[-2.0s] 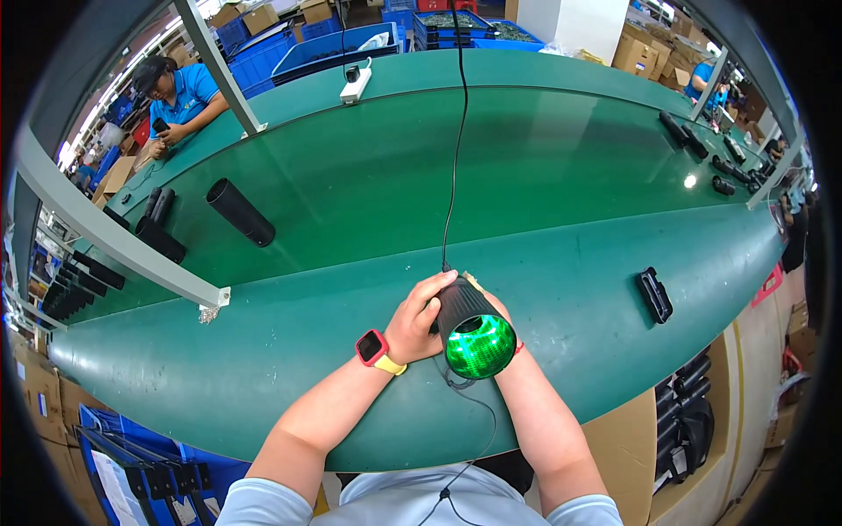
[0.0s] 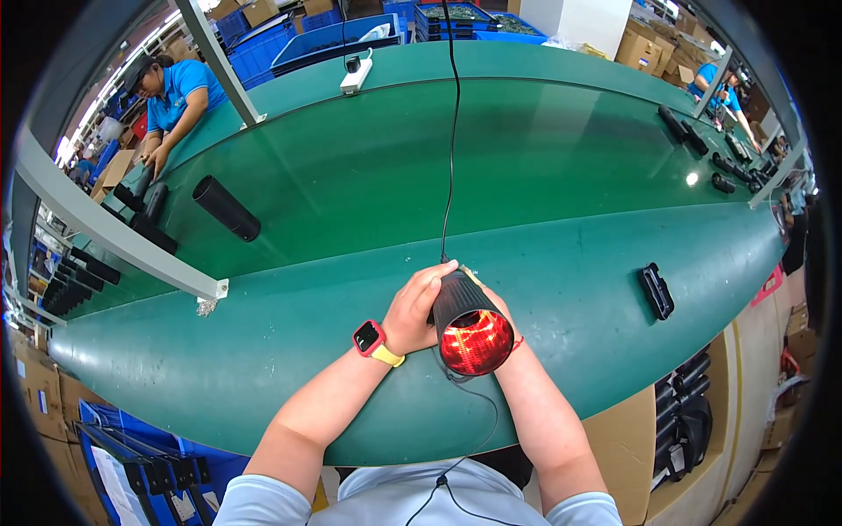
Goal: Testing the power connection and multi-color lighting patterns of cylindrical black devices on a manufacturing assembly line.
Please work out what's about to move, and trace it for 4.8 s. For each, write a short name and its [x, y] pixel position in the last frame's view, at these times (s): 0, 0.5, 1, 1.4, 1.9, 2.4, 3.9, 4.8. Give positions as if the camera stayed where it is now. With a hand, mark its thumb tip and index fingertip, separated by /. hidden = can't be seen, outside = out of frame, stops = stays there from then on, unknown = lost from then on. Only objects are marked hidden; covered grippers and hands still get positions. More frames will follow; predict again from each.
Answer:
black cylindrical device: [470, 322] [461, 293] [475, 326] [475, 322] [476, 324] [461, 341] [419, 282] [453, 331]
thin coiled audio cable: [458, 375] [458, 366] [457, 376] [457, 373] [457, 374] [493, 405] [457, 365] [465, 382]
right hand: [470, 276]/[454, 276] [469, 279]/[452, 270] [471, 279]/[454, 276] [472, 277]/[454, 278] [472, 276]/[454, 275] [460, 286]/[444, 289] [454, 297]/[436, 288] [459, 298]/[443, 291]

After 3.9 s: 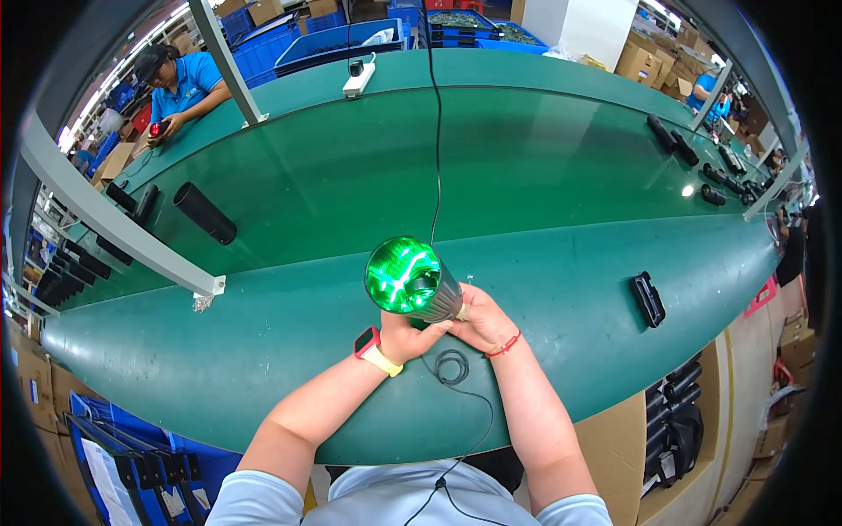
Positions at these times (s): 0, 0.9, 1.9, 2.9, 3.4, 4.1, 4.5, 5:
black cylindrical device: [414, 281] [450, 330] [410, 250] [315, 213] [263, 188] stops
black power cable: [438, 145] [448, 135] [551, 139] [552, 155] [460, 87] [432, 100] stops
thin coiled audio cable: [450, 367] [453, 383] [449, 381] [470, 379] [460, 385] [421, 398] stops
left hand: [451, 329]/[432, 273] [456, 326]/[440, 276] [435, 287]/[426, 248] [335, 225]/[326, 213] [274, 195]/[244, 194] [414, 246]/[408, 223] [414, 241]/[405, 219] [410, 243]/[399, 223]
right hand: [448, 299]/[431, 289] [453, 300]/[438, 293] [472, 269]/[462, 265] [511, 261]/[508, 269] [461, 268]/[469, 267] [257, 324]/[261, 313] [272, 445]/[262, 432] [277, 425]/[268, 411]

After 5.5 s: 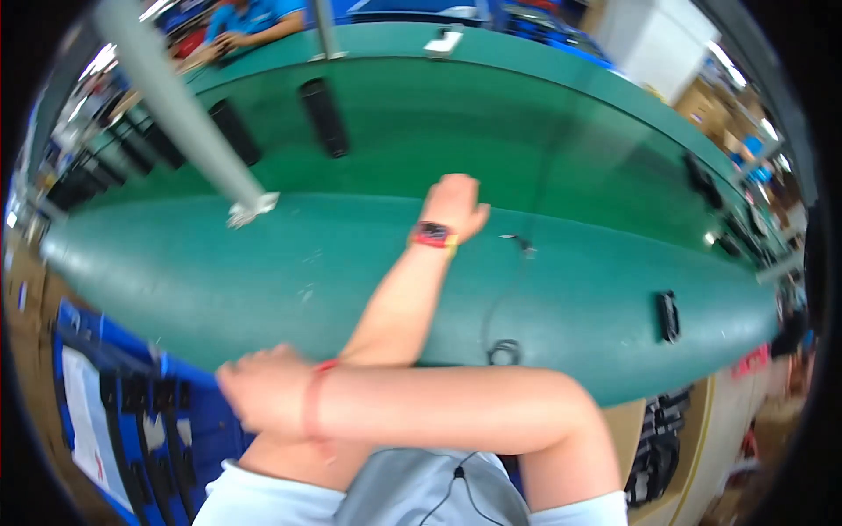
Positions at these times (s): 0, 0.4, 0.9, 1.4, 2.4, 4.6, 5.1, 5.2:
right hand: [259, 407]/[258, 399] [325, 329]/[313, 273] [340, 308]/[335, 270] [305, 356]/[281, 307] [366, 496]/[300, 381] [361, 507]/[306, 391] [338, 406]/[296, 346] [350, 405]/[295, 367]

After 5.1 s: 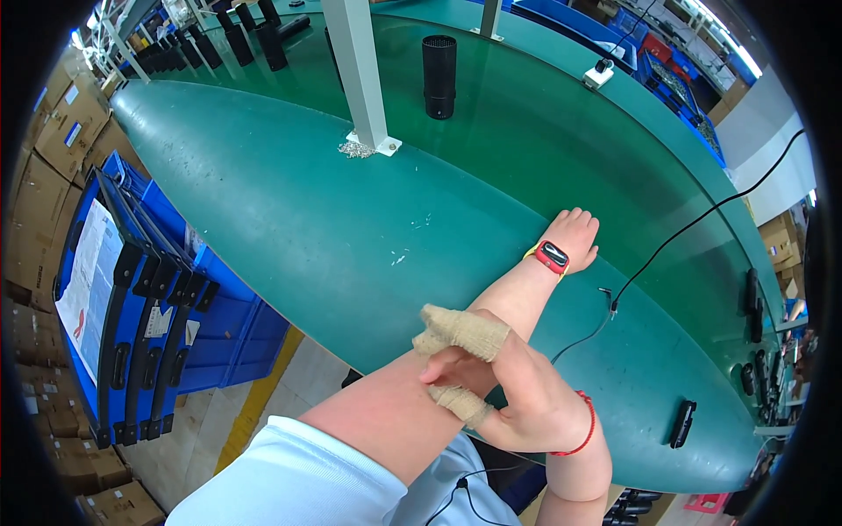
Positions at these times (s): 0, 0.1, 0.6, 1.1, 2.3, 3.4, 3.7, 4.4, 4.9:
right hand: [433, 393]/[431, 318] [444, 396]/[418, 338] [445, 389]/[402, 361] [471, 329]/[443, 307] [521, 325]/[505, 280] [428, 510]/[396, 432] [506, 515]/[479, 420] [554, 462]/[552, 373] [561, 336]/[587, 295]

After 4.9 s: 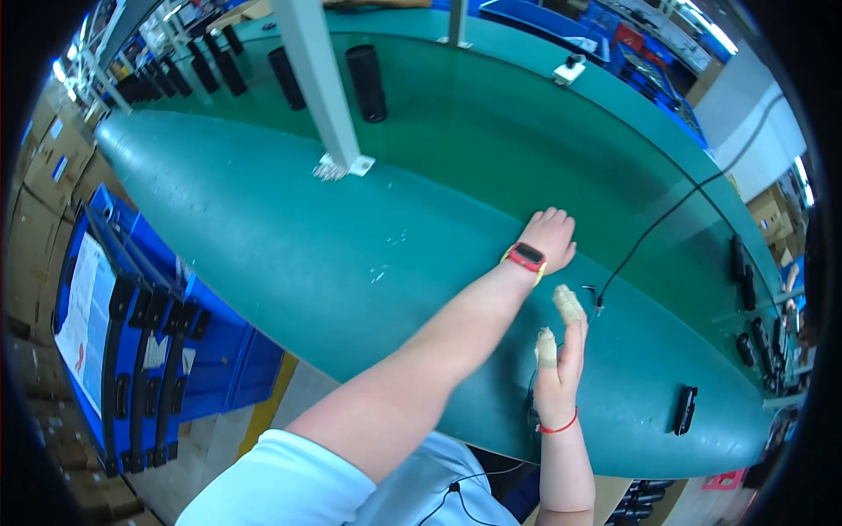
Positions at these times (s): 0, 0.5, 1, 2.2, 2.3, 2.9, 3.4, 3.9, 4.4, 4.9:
left hand: [572, 242]/[569, 227] [555, 245]/[554, 229] [550, 244]/[548, 227] [565, 241]/[558, 232] [564, 239]/[555, 235] [561, 249]/[552, 254] [562, 254]/[555, 262] [553, 253]/[551, 260] [554, 243]/[545, 257] [528, 235]/[542, 257]
right hand: [541, 338]/[564, 295] [576, 323]/[608, 303] [572, 320]/[596, 302] [589, 320]/[614, 304] [589, 319]/[614, 304] unknown

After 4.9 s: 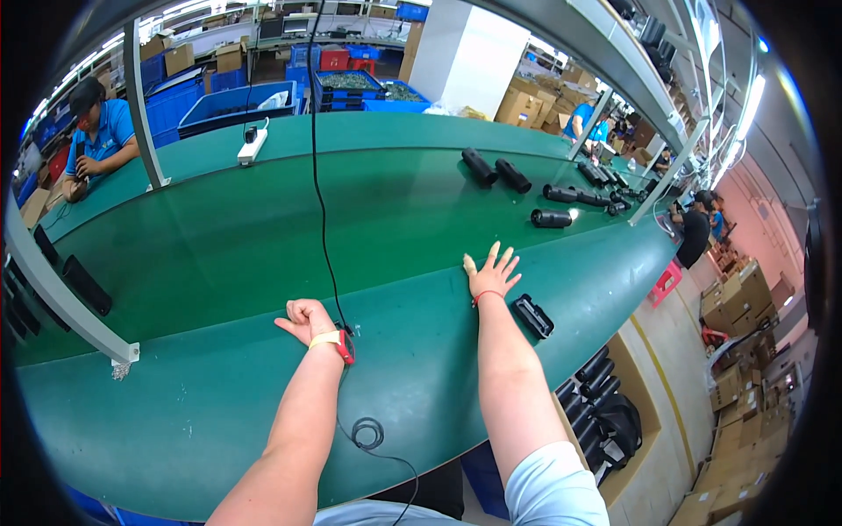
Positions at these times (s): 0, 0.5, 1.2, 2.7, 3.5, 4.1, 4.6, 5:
black cylindrical device: [551, 218] [551, 218] [551, 218] [560, 229] [421, 317] [245, 359] [251, 363] [251, 366]
black power cable: [316, 171] [316, 171] [316, 171] [316, 171] [316, 171] [359, 168] [339, 194] [339, 194]
thin coiled audio cable: [367, 433] [367, 433] [367, 433] [367, 433] [367, 433] [367, 433] [386, 434] [367, 462]
left hand: [273, 315]/[294, 322] [261, 328]/[290, 322] [272, 321]/[282, 326] [282, 330]/[287, 336] [323, 370]/[320, 351] [279, 393]/[271, 360] [265, 392]/[286, 365] [279, 397]/[280, 362]
right hand: [466, 258]/[500, 245] [473, 252]/[507, 249] [486, 237]/[521, 228] [542, 234]/[548, 231] [484, 348]/[474, 320] [368, 360]/[362, 341] [365, 346]/[362, 339] [341, 397]/[339, 385]

